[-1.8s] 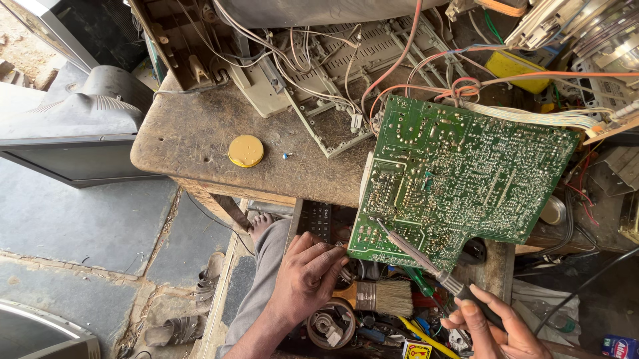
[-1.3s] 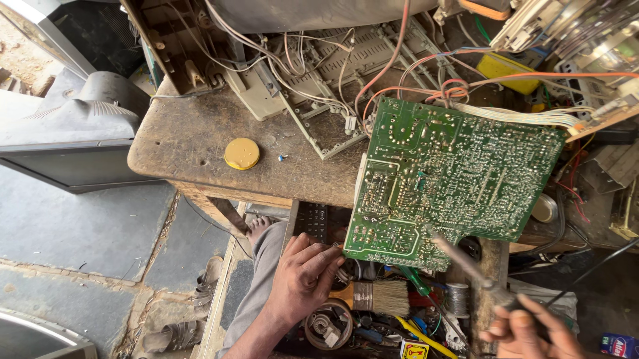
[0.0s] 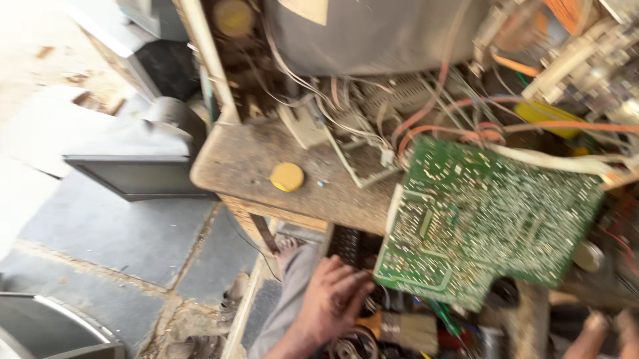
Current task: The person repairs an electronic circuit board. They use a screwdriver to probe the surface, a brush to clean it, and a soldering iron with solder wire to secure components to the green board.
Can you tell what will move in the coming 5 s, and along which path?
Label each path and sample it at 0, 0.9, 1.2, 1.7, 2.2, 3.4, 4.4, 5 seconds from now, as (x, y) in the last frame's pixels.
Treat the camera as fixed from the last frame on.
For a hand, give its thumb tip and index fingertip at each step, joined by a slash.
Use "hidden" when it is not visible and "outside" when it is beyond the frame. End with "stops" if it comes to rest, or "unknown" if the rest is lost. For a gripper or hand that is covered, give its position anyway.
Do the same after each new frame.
black cylindrical capacitor: hidden hidden hidden hidden hidden hidden (400, 330) (365, 320)
left hand: (371, 287)/(369, 276) (326, 192)/(320, 174) (332, 233)/(330, 218) (337, 261)/(339, 250) (321, 265)/(320, 257) (331, 254)/(331, 248) (379, 316)/(382, 295) (355, 316)/(363, 304)
right hand: (601, 303)/(608, 317) (499, 341)/(511, 336) (481, 350)/(493, 344) (502, 341)/(514, 334) (542, 251)/(568, 224) (410, 350)/(418, 336) (414, 335)/(408, 316) (438, 316)/(451, 299)

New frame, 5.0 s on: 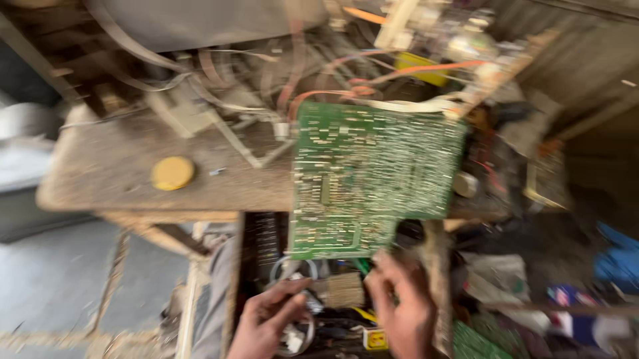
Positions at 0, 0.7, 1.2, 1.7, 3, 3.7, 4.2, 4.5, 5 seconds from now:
green circuit board: (371, 175) (371, 175) (371, 175) (371, 175) (371, 175) (392, 198) (398, 230) (420, 243) (379, 201)
black cylindrical capacitor: (313, 301) (219, 223) hidden hidden hidden hidden hidden hidden hidden
left hand: (301, 300)/(308, 285) (218, 236)/(211, 212) (175, 177)/(173, 150) (174, 178)/(176, 153) (272, 229)/(274, 221) (309, 248)/(298, 242) (294, 302)/(285, 301) (290, 324)/(289, 295) (308, 302)/(313, 271)
right hand: (375, 277)/(383, 258) (467, 231)/(478, 224) unknown

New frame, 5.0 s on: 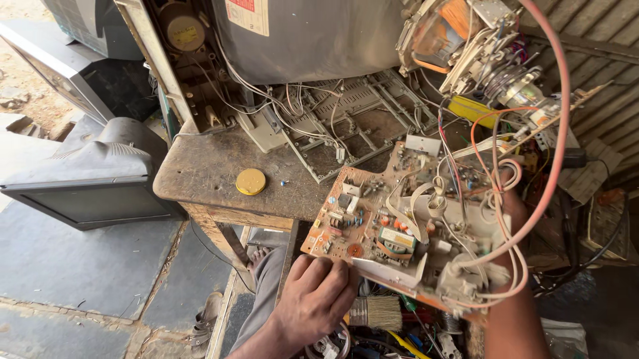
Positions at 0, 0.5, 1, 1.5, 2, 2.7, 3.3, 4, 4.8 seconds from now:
green circuit board: (414, 219) (387, 200) (383, 196) stops
black cylindrical capacitor: hidden hidden hidden hidden hidden (356, 272) (361, 255) (355, 224) (350, 230)
left hand: (347, 296)/(354, 268) (340, 268)/(344, 248) (326, 266)/(336, 237) (332, 259)/(349, 224) (335, 286)/(327, 270) (345, 295)/(329, 256) (341, 274)/(342, 261) (332, 263)/(336, 250) (334, 262)/(338, 248)
right hand: (505, 183)/(496, 181) (448, 163)/(449, 163) (451, 168)/(452, 158) (485, 214)/(490, 205) (468, 280)/(478, 269) (361, 279)/(356, 256) (364, 266)/(359, 238) (354, 231)/(351, 213) (352, 239)/(349, 219)

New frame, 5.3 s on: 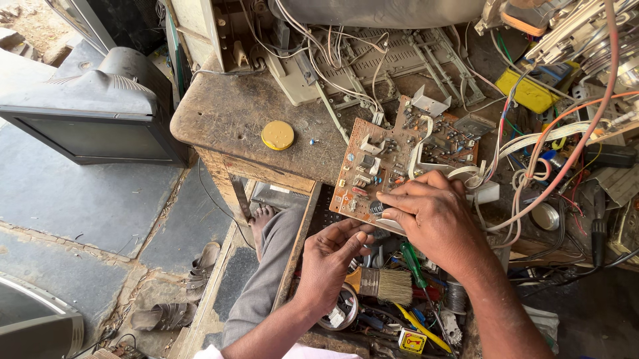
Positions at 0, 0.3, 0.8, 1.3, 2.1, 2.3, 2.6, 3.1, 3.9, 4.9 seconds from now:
green circuit board: (411, 172) (411, 172) (411, 172) (417, 173) (411, 174) (413, 175) (448, 216) (502, 234) (441, 183) (448, 162)
left hand: (363, 235)/(365, 221) (364, 236)/(366, 222) (361, 245)/(351, 223) (364, 236)/(385, 205) (363, 235)/(392, 209) (356, 229)/(380, 204) (358, 243)/(367, 207) (375, 261)/(373, 207) (364, 190)/(365, 189) (378, 192)/(379, 190)
right hand: (387, 219)/(383, 199) (391, 218)/(381, 199) (504, 243)/(512, 222) (495, 157)/(503, 130) (487, 142)/(494, 126) (514, 151)/(523, 138) (565, 163)/(567, 147) (638, 171)/(637, 169) (537, 142)/(538, 156) (526, 201)/(541, 196)

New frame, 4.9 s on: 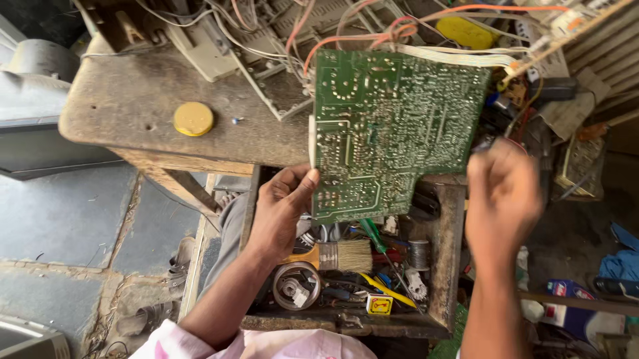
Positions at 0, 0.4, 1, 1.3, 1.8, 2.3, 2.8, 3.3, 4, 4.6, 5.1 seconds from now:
green circuit board: (391, 130) (394, 135) (398, 138) (387, 142) (380, 148) (391, 140) (401, 143) (402, 143) (405, 137) (397, 143) (397, 142)
green-handled screwdriver: (383, 251) (383, 251) (389, 253) (387, 255) (416, 265) (479, 242) (221, 84) (205, 89) (383, 181) (433, 225) (429, 223)
left hand: (315, 176)/(321, 171) (315, 180)/(320, 175) (315, 183)/(319, 177) (311, 190)/(315, 178) (307, 197)/(313, 180) (315, 199)/(317, 182) (322, 204)/(323, 187) (323, 207)/(324, 191) (318, 205)/(319, 187) (313, 201)/(316, 184) (313, 200)/(317, 184)
right hand: (471, 162)/(486, 155) (388, 270)/(398, 259) (403, 281)/(407, 266) (397, 281)/(401, 269) (438, 293)/(438, 283) (405, 246)/(412, 229) (205, 121)/(218, 110) (201, 127)/(211, 114) (310, 177)/(323, 169) (368, 204)/(376, 202) (363, 203)/(371, 202)

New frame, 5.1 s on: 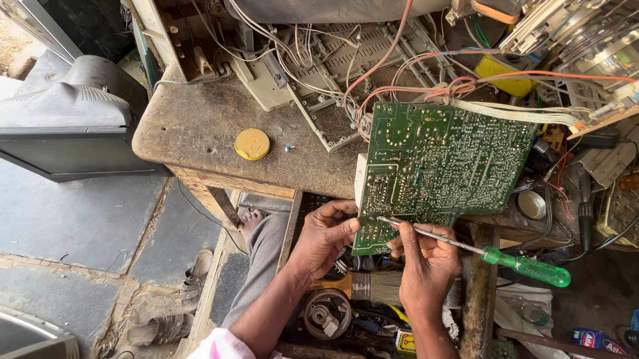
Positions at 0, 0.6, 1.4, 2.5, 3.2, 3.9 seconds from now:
green circuit board: (441, 172) (442, 171) (441, 171) (393, 179) (401, 180) (401, 180)
soldering iron with black handle: (585, 194) (585, 194) (585, 194) (585, 194) (620, 227) (587, 260)
green-handled screwdriver: (484, 253) (485, 257) (469, 277) (389, 326) stops
left hand: (355, 222)/(358, 206) (355, 222)/(357, 206) (355, 221)/(356, 205) (330, 219)/(336, 202) (336, 219)/(341, 202) (336, 219)/(341, 202)
right hand: (406, 228)/(413, 228) (404, 229)/(413, 228) (395, 235)/(404, 231) (512, 276)/(531, 273) (615, 246)/(627, 246) (580, 281)/(594, 270)

